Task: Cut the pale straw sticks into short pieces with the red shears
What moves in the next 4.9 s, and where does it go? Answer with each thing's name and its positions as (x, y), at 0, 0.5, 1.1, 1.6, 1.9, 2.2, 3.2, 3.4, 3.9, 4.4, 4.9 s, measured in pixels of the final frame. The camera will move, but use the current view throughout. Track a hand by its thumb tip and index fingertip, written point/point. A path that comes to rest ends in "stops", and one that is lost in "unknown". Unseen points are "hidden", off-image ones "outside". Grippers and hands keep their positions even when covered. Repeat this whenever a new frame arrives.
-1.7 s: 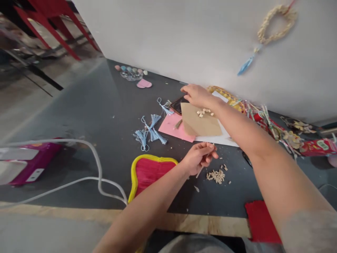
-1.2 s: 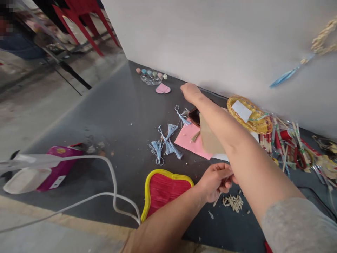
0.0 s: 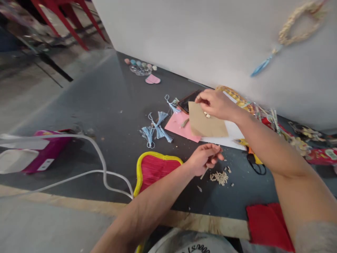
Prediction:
pale straw stick: (206, 169) (211, 172) (216, 154) (224, 166) (222, 171) (226, 171) (225, 169) (224, 169) (227, 182) (225, 189) (229, 189)
red hand fan with yellow rim: (156, 173) (156, 173) (163, 187) (167, 186) stops
left hand: (221, 147)/(220, 152) (226, 153)/(225, 156) (227, 125)/(237, 132) (232, 151)/(236, 152) (230, 154)/(232, 155) (234, 163)/(235, 161) (233, 163)/(232, 155) (233, 163)/(232, 155) (244, 178)/(238, 175) (245, 183)/(237, 184) (248, 183)/(240, 185)
right hand: (204, 103)/(196, 105) (234, 173)/(228, 173) (177, 196)/(170, 186) (216, 227)/(205, 214) (259, 168)/(251, 163) (252, 170)/(249, 167) (237, 173)/(231, 173) (237, 182)/(233, 180) (247, 176)/(244, 178) (244, 182)/(240, 182) (244, 184)/(241, 180)

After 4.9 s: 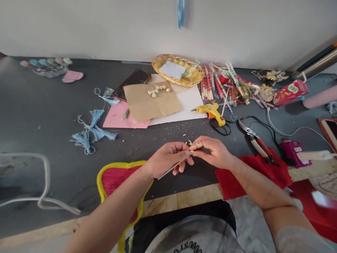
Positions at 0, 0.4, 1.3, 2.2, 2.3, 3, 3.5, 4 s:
pale straw stick: (174, 166) (173, 166) (187, 156) (189, 153) (189, 153) (176, 145) (164, 150) (162, 150)
red-handled shears: (256, 140) (256, 140) (256, 140) (256, 140) (256, 140) (253, 137) (251, 136) (263, 112)
left hand: (194, 152)/(190, 157) (194, 151)/(190, 157) (194, 155)/(194, 154) (192, 152)/(187, 159) (192, 153)/(186, 159) (181, 141)/(178, 146) (172, 135)/(171, 137) (170, 132)/(169, 137)
right hand: (193, 154)/(189, 151) (193, 153)/(191, 152) (195, 148)/(196, 151) (194, 150)/(194, 153) (195, 150)/(195, 153) (222, 123)/(217, 122) (252, 143)/(254, 144) (249, 130)/(249, 124)

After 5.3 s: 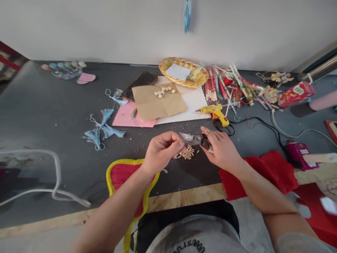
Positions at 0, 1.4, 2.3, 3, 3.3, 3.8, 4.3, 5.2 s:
pale straw stick: (182, 145) (186, 146) (187, 149) (192, 145) (191, 148) (191, 147) (182, 138) (193, 149)
red-handled shears: (200, 141) (201, 141) (208, 145) (240, 136) (256, 143) stops
left hand: (184, 140)/(181, 146) (187, 146)/(182, 151) (189, 151)/(189, 157) (191, 147)/(191, 151) (191, 151)/(192, 153) (189, 147)/(190, 150) (182, 137)/(185, 136) (197, 149)/(195, 154)
right hand: (204, 146)/(201, 130) (212, 147)/(201, 134) (220, 147)/(209, 135) (241, 144)/(237, 138) (194, 151)/(194, 151) (196, 148)/(196, 152) (202, 144)/(198, 145) (199, 149)/(198, 151)

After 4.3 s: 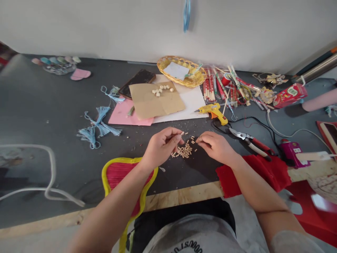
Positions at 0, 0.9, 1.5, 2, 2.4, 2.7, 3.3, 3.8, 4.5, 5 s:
pale straw stick: (180, 136) (191, 148) (192, 150) (193, 150) (192, 149) (192, 149) (193, 149) (193, 149) (186, 143) (187, 141)
left hand: (180, 136)/(183, 135) (195, 148)/(193, 153) (195, 150)/(193, 156) (195, 151)/(195, 156) (194, 151)/(194, 153) (194, 150)/(191, 155) (194, 150)/(192, 156) (193, 150)/(192, 156) (187, 142)/(185, 147) (187, 142)/(186, 148)
right hand: (200, 143)/(196, 144) (197, 147)/(196, 150) (196, 149)/(196, 151) (197, 150)/(194, 151) (197, 149)/(195, 150) (199, 149)/(196, 149) (198, 150)/(197, 151) (198, 149)/(196, 150) (197, 149)/(191, 147) (253, 149)/(255, 146)

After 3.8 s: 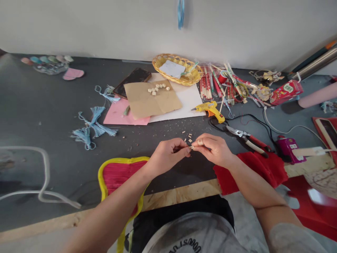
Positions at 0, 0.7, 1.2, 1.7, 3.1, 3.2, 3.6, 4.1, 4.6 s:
pale straw stick: (190, 148) (183, 141) (183, 140) (182, 139) (175, 136) (175, 136) (177, 139) (175, 142) (178, 144)
red-handled shears: (249, 138) (249, 138) (248, 139) (283, 118) (194, 136) (195, 136) (194, 137) (193, 140) (192, 139)
left hand: (190, 149)/(189, 155) (184, 141)/(181, 146) (184, 141)/(182, 147) (184, 139)/(182, 145) (177, 133)/(175, 139) (177, 134)/(176, 140) (179, 136)/(177, 145) (181, 143)/(176, 149) (182, 143)/(178, 150)
right hand: (195, 147)/(193, 148) (195, 147)/(188, 146) (250, 146)/(252, 143) (270, 138)/(272, 131) (207, 147)/(198, 145) (207, 146)/(198, 143) (203, 146)/(195, 129) (203, 148)/(193, 131) (202, 145)/(192, 133)

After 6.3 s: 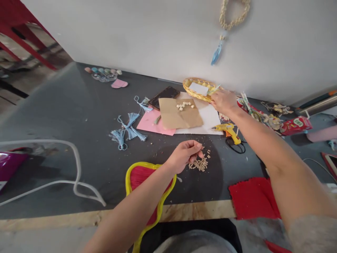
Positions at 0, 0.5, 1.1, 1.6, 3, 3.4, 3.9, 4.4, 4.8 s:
pale straw stick: (201, 148) (202, 149) (201, 147) (200, 148) (199, 148) (200, 146) (210, 156) (211, 157) (212, 158)
yellow wicker basket: (203, 90) (226, 95) stops
left hand: (204, 144)/(200, 150) (206, 147)/(202, 153) (205, 146)/(200, 152) (203, 144)/(200, 152) (202, 144)/(199, 151) (205, 145)/(202, 150) (216, 155)/(209, 159) (216, 157)/(211, 162) (216, 158)/(212, 164)
right hand: (212, 101)/(212, 101) (231, 107)/(231, 108) (201, 89)/(202, 91) (197, 90)/(198, 95) (194, 81)/(195, 84) (211, 124)/(211, 126) (215, 154)/(213, 156) (216, 156)/(214, 158) (216, 158)/(213, 157)

